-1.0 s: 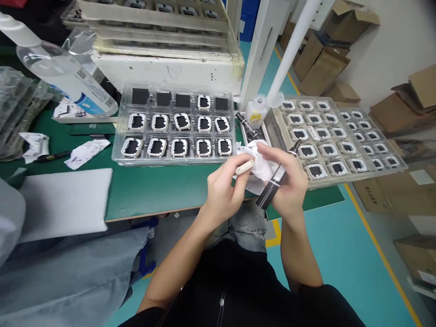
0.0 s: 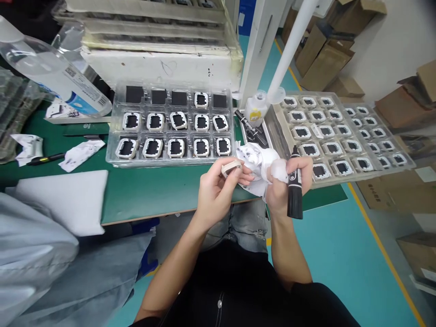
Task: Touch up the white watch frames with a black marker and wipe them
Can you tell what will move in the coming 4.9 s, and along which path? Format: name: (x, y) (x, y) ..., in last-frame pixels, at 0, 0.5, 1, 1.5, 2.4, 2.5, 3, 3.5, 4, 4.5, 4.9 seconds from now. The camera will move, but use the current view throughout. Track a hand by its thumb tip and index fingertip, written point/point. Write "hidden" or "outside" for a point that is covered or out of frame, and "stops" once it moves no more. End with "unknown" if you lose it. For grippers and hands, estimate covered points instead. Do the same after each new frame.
black marker: (284, 188) (273, 189) (264, 183) (268, 184) (277, 188) (278, 186) (278, 182) (269, 181) (282, 189) (267, 192) (269, 191)
white watch frame: (231, 168) (224, 170) (226, 176) (236, 183) (246, 192) (246, 193) (250, 199) (250, 200) (238, 191) (230, 177) (232, 179)
left hand: (243, 168)/(244, 165) (235, 170)/(235, 169) (236, 178)/(239, 173) (241, 185)/(246, 176) (249, 192)/(256, 190) (248, 193)/(256, 189) (247, 197)/(259, 194) (247, 199)/(260, 196) (245, 189)/(250, 189) (241, 176)/(238, 175) (241, 178)/(243, 177)

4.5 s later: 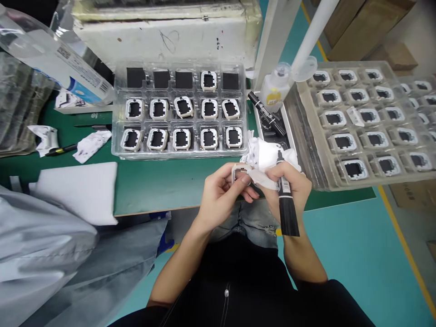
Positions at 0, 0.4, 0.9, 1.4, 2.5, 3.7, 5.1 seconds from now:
black marker: (285, 195) (287, 193) (307, 191) (301, 191) (289, 195) (303, 201) (297, 189)
right hand: (252, 172)/(272, 190) (250, 178)/(273, 189) (265, 167)/(282, 183) (274, 168)/(278, 167) (256, 176)/(277, 191) (270, 178)/(289, 195) (265, 172)/(282, 183)

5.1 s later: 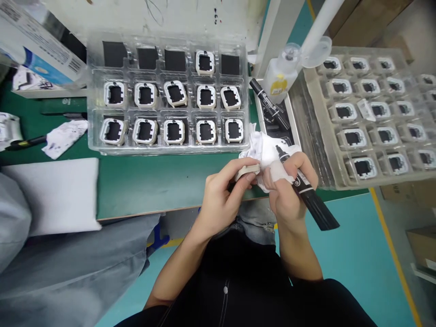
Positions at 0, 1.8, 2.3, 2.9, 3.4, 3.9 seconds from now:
black marker: (306, 190) (298, 196) stops
white watch frame: (248, 172) (245, 177) (238, 182) (230, 109) (233, 60) (232, 50)
left hand: (254, 174)/(258, 164) (259, 178)/(258, 170) (248, 183)/(248, 175) (246, 112)/(241, 87) (228, 52)/(227, 30) (181, 152)/(191, 151)
right hand: (271, 171)/(288, 183) (266, 174)/(283, 190) unknown

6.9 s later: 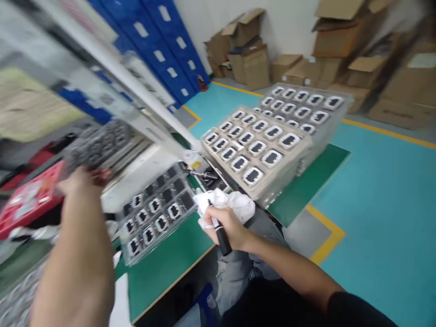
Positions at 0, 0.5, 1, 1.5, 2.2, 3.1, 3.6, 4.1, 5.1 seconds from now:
black marker: (219, 230) (225, 224) (226, 225) (231, 221) (225, 225) (217, 226) (212, 226) (215, 224) (211, 229)
white wiping cloth: (225, 206) (227, 202) (225, 202) (221, 200) (214, 202) (214, 201) (211, 203) stops
white watch frame: (134, 246) (134, 246) (134, 246) (134, 246) (122, 251) (192, 231) stops
clear plastic tray of watch frames: hidden (98, 148) (93, 148) (88, 147) stops
right hand: (203, 230)/(211, 227) (210, 223)/(219, 223) (210, 219)/(220, 222) (210, 218)/(225, 221) (201, 224)/(221, 225) (196, 230)/(210, 227) (189, 234)/(211, 226) (192, 238)/(214, 226) (187, 238)/(210, 229)

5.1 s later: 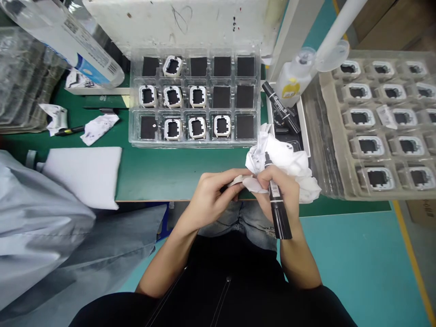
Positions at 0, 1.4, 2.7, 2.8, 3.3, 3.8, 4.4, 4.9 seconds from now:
black marker: (277, 200) (309, 213) (322, 243) (334, 239) (238, 179) (283, 152) hidden hidden
white wiping cloth: (283, 165) (277, 165) (286, 176) (287, 174) (305, 178) (262, 176) (285, 172) (255, 156)
white watch frame: (238, 181) (236, 174) (229, 171) (210, 168) (192, 162) stops
left hand: (245, 182)/(255, 179) (245, 175)/(248, 172) (240, 172)/(239, 168) (222, 170)/(218, 166) (201, 178)/(196, 173) (236, 175)/(233, 183) (242, 170)/(241, 175) (246, 159)/(244, 163)
right hand: (238, 183)/(265, 193) (282, 184)/(285, 183) (299, 210)/(316, 223) (303, 206)/(325, 219) (250, 172)/(228, 153) (295, 159)/(277, 112) (293, 113)/(273, 113) unknown

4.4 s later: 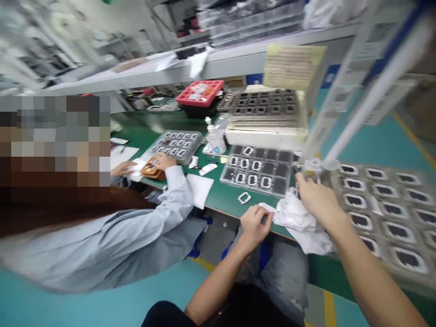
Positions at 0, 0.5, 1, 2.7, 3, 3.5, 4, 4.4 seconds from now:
white wiping cloth: (300, 221) (281, 204) (294, 205) outside outside (408, 318) (374, 304) (370, 275)
left hand: (271, 211)/(270, 215) (275, 205)/(274, 208) (269, 209)/(276, 197) outside outside outside (409, 281)/outside (382, 229)/(393, 242)

